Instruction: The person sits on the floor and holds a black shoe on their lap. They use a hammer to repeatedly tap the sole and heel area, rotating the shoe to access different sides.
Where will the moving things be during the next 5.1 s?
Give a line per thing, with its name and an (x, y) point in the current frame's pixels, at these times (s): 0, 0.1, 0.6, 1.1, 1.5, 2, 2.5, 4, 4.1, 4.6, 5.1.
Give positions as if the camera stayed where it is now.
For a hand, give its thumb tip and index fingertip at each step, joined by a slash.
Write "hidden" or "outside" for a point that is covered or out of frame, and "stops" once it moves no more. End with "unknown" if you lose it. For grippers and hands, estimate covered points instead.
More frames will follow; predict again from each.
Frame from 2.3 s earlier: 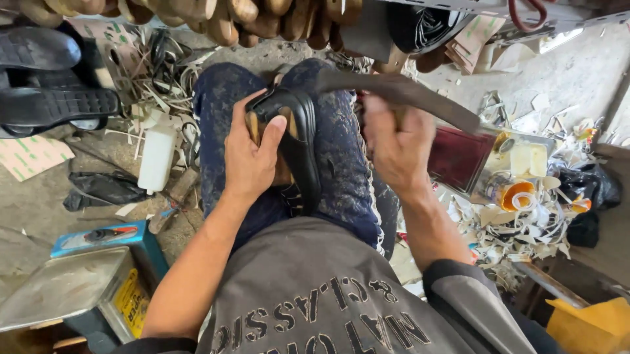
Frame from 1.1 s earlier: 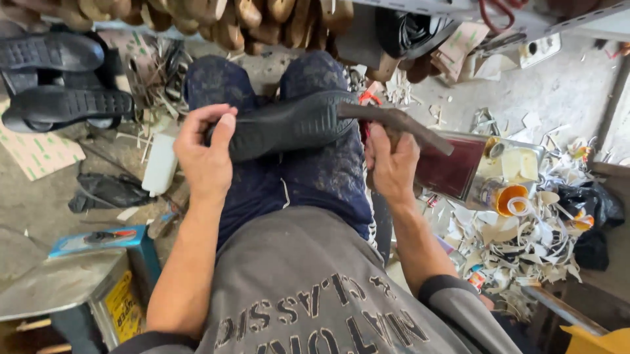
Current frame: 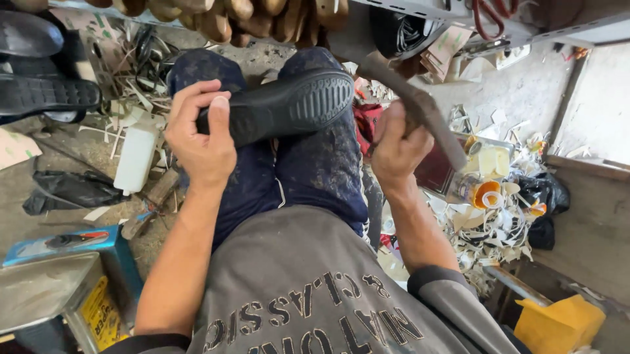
black shoe on a wooden last: (278, 108) (275, 109) (268, 111) (259, 111) (261, 108) (265, 112) (271, 158) (290, 150) (287, 146) (281, 119) (280, 117)
rusty cobbler's hammer: (415, 104) (359, 106) (287, 140) (267, 147) (377, 136) (313, 128) (348, 144) (363, 104) (395, 108) (392, 99) (394, 99)
left hand: (218, 94)/(227, 98) (218, 93)/(229, 97) (174, 111)/(226, 99) (145, 124)/(221, 98) (139, 105)/(216, 88) (158, 109)/(224, 96) (246, 165)/(215, 134) (294, 179)/(265, 134) (295, 178)/(263, 133) (272, 135)/(256, 108) (270, 132)/(258, 110)
right hand: (360, 105)/(372, 98) (340, 114)/(358, 102) (273, 141)/(281, 135) (257, 150)/(257, 143) (356, 135)/(361, 126) (299, 135)/(302, 127) (320, 146)/(327, 135) (338, 108)/(358, 131) (342, 130)/(356, 136) (374, 99)/(354, 125) (378, 101)/(362, 111)

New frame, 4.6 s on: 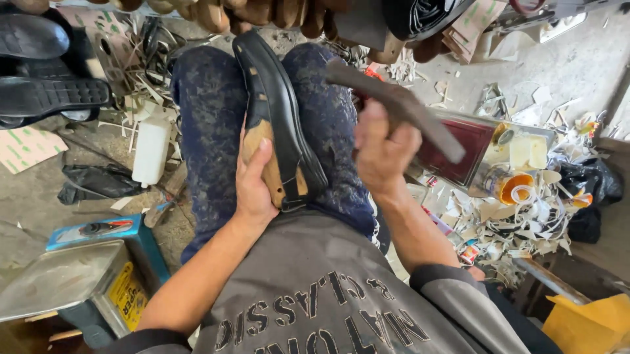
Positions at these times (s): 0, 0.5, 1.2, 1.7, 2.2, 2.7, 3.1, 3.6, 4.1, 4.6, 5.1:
black shoe on a wooden last: (279, 123) (278, 120) (274, 116) (277, 120) (306, 145) (297, 140) (293, 142) (301, 152) (305, 145) (289, 141) (286, 144)
rusty cobbler's hammer: (396, 101) (398, 101) (392, 119) (406, 159) (422, 152) (392, 163) (440, 118) (444, 91) (422, 103) (372, 102) (354, 145)
left hand: (268, 141)/(253, 111) (267, 137)/(256, 112) (258, 125)/(245, 102) (251, 113)/(266, 102) (312, 201)/(276, 154) (305, 157)/(284, 122) (276, 114)/(236, 97) (316, 186)/(280, 132) (317, 174)/(282, 125) (274, 121)/(236, 110) (281, 124)/(253, 95)
right hand: (374, 102)/(354, 129) (380, 104)/(363, 114) (367, 127)/(368, 166) (379, 167)/(389, 152) (397, 153)/(397, 173) (363, 175)/(367, 166) (414, 123)/(403, 149) (421, 95)/(406, 114) (403, 111)/(391, 115) (344, 106)/(346, 122) (349, 123)/(347, 153)

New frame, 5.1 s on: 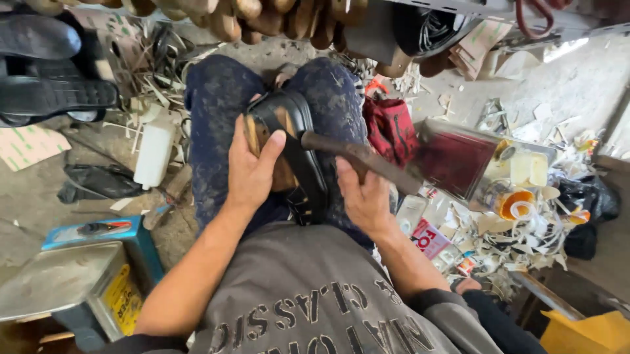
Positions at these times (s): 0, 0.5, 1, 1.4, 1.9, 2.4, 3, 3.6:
black shoe on a wooden last: (293, 152) (274, 123) (273, 120) (271, 118) (272, 115) (273, 107) (288, 115) (305, 116)
rusty cobbler's hammer: (361, 157) (455, 94) (402, 84) (364, 116) (379, 134) (392, 159) (453, 196) (422, 181)
left hand: (289, 133)/(261, 102) (286, 136)/(260, 114) (285, 134)/(265, 114) (289, 131)/(265, 113) (285, 125)/(264, 113) (273, 105)/(252, 96) (270, 97)/(270, 96) (319, 131)/(300, 84)
right hand: (358, 136)/(354, 165) (449, 104)/(416, 98) (382, 91)/(368, 123) (334, 127)/(355, 157) (351, 146)/(374, 170) (370, 170)/(374, 159) (432, 194)/(442, 193) (405, 183)/(398, 181)

